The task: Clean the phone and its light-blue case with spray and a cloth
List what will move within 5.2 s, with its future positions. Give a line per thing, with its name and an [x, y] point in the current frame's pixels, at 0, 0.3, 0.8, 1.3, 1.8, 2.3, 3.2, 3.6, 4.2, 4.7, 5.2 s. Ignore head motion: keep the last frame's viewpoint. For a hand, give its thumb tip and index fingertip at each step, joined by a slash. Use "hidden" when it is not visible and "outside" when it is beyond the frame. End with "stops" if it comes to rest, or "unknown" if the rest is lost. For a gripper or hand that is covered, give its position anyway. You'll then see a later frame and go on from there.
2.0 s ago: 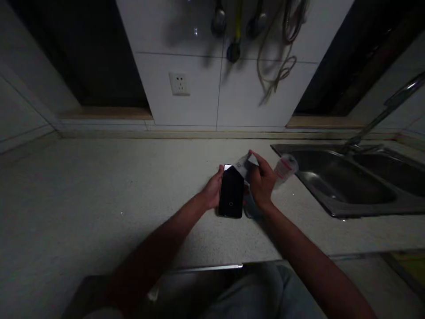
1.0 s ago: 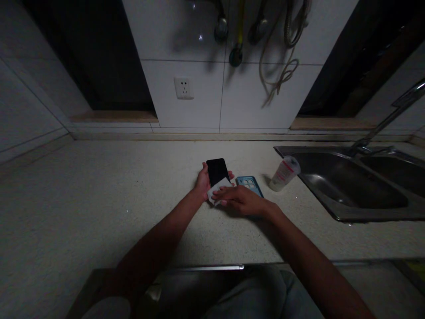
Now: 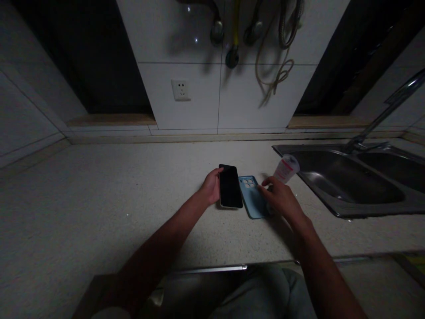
black-screen smartphone: [230, 186] [233, 187] [238, 193] [237, 196] [237, 198] [236, 197] [234, 195] [236, 196] [241, 196] [244, 190] [236, 181]
light-blue phone case: [254, 197] [252, 196] [252, 201] [253, 207] [251, 210] [248, 205] [237, 219] [238, 219] [246, 219] [239, 207] [232, 190]
white cleaning cloth: [267, 191] hidden hidden hidden hidden [273, 185] [283, 206] stops
left hand: [223, 170]/[233, 172] [226, 177]/[230, 175] [232, 186]/[231, 185] [230, 187]/[225, 177] [230, 188]/[229, 186] [231, 188]/[226, 183] [226, 185]/[221, 175] [227, 186]/[224, 177] [232, 188]/[230, 183] [227, 169]/[231, 176] [219, 168]/[223, 172]
right hand: [258, 186]/[262, 187] [260, 192]/[260, 194] [251, 190]/[250, 194] [249, 191]/[247, 195] [247, 193]/[244, 193] [260, 178]/[259, 178] [245, 195]/[241, 194] [241, 196]/[241, 197] [241, 199]/[241, 200] [247, 190]/[242, 191] [244, 190]/[240, 186]

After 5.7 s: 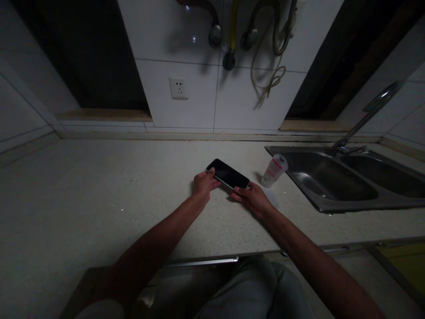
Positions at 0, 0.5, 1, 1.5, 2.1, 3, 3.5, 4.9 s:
black-screen smartphone: [228, 175] [227, 178] [224, 191] [221, 192] [221, 193] [221, 193] [221, 193] [218, 187]
light-blue phone case: [226, 183] [224, 191] [226, 212] [221, 212] [221, 212] [221, 212] [221, 212] [213, 207]
left hand: [214, 169]/[215, 173] [213, 164]/[212, 171] [216, 175]/[215, 184] [214, 176]/[210, 179] [204, 175]/[202, 179] [206, 175]/[203, 179] [206, 175]/[203, 180] [227, 191]/[216, 179]
right hand: [234, 189]/[237, 184] [243, 178]/[240, 182] [231, 191]/[233, 192] [232, 192]/[232, 191] [243, 199]/[242, 204] [238, 196]/[237, 196] [238, 196]/[237, 196] [236, 195]/[232, 192]

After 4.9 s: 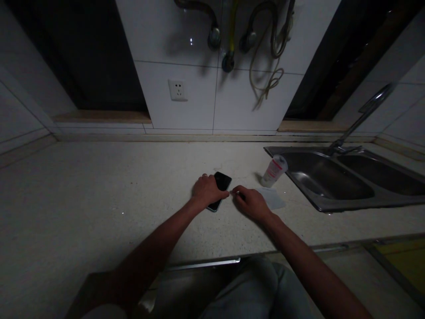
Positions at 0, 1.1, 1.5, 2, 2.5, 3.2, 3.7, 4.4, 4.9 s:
black-screen smartphone: [219, 189] [218, 184] [214, 181] [212, 184] [214, 185] [208, 185] [207, 180] [210, 181] [210, 180]
light-blue phone case: [214, 209] [216, 207] [213, 201] [215, 203] [216, 205] [212, 204] [210, 200] [215, 198] [215, 197]
left hand: [228, 193]/[216, 181] [222, 174]/[229, 181] [209, 165]/[222, 172] [205, 165]/[219, 171] [198, 165]/[220, 171] [191, 169]/[211, 170] [191, 164]/[208, 165] [206, 167]/[205, 173] unknown
right hand: [237, 196]/[233, 193] [237, 198]/[231, 197] [237, 198]/[231, 197] [236, 197]/[231, 196] [237, 197]/[231, 196] [226, 191]/[224, 199] [216, 184]/[216, 191] [223, 181]/[217, 187] [223, 181]/[216, 185]

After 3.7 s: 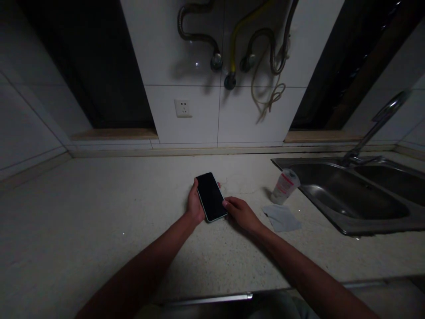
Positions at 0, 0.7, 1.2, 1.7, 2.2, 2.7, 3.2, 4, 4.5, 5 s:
black-screen smartphone: [212, 197] [215, 197] [215, 197] [222, 190] [221, 193] [220, 195] [213, 196] [214, 201] [217, 206] [218, 208]
light-blue phone case: [216, 219] [220, 217] [220, 217] [227, 187] [225, 190] [222, 190] [216, 192] stops
left hand: [196, 179]/[213, 180] [211, 182]/[210, 188] unknown
right hand: [222, 202]/[222, 209] [229, 199]/[223, 205] [229, 199]/[222, 202] [232, 201]/[228, 200] [226, 212]/[222, 203] [228, 212]/[220, 208] [225, 213]/[222, 200] [229, 207]/[225, 200] [229, 214]/[223, 206] [229, 214]/[229, 194]

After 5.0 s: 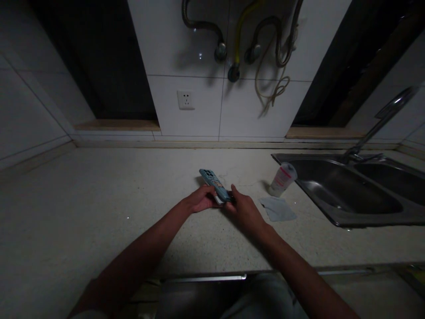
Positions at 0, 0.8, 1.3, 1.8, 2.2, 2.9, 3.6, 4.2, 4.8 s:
black-screen smartphone: [216, 198] [220, 201] [220, 202] [218, 193] [213, 181] [200, 177] [193, 181] [193, 183] [197, 185]
light-blue phone case: [216, 185] [216, 186] [219, 187] [224, 185] [235, 181] [226, 191] [221, 193] stops
left hand: [215, 197]/[223, 189] [219, 200]/[224, 190] [216, 200]/[226, 190] [225, 200]/[227, 197] [216, 179]/[216, 186] [207, 184]/[196, 172] [200, 188]/[186, 180] [199, 188]/[185, 178] [204, 180]/[195, 174]
right hand: [227, 204]/[228, 185] [229, 207]/[226, 198] [234, 205]/[228, 192] [230, 202]/[228, 193] [245, 187]/[243, 182] [237, 194]/[237, 189] [230, 202]/[230, 193] [227, 203]/[226, 198] [234, 195]/[230, 191]

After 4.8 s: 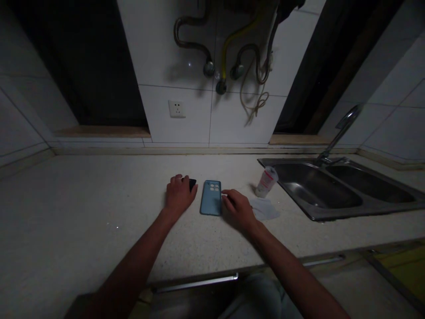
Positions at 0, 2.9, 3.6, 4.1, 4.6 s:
translucent plastic cup with pink print: [266, 182] [237, 193] [240, 193] [240, 194] [243, 190]
left hand: [196, 185]/[188, 179] [225, 205]/[223, 197] [229, 208]/[227, 194] [229, 209]/[226, 195] [232, 210]/[230, 188]
right hand: [226, 197]/[222, 194] [240, 192]/[233, 188] [241, 192]/[234, 189] [241, 192]/[234, 190] [252, 181]/[245, 182]

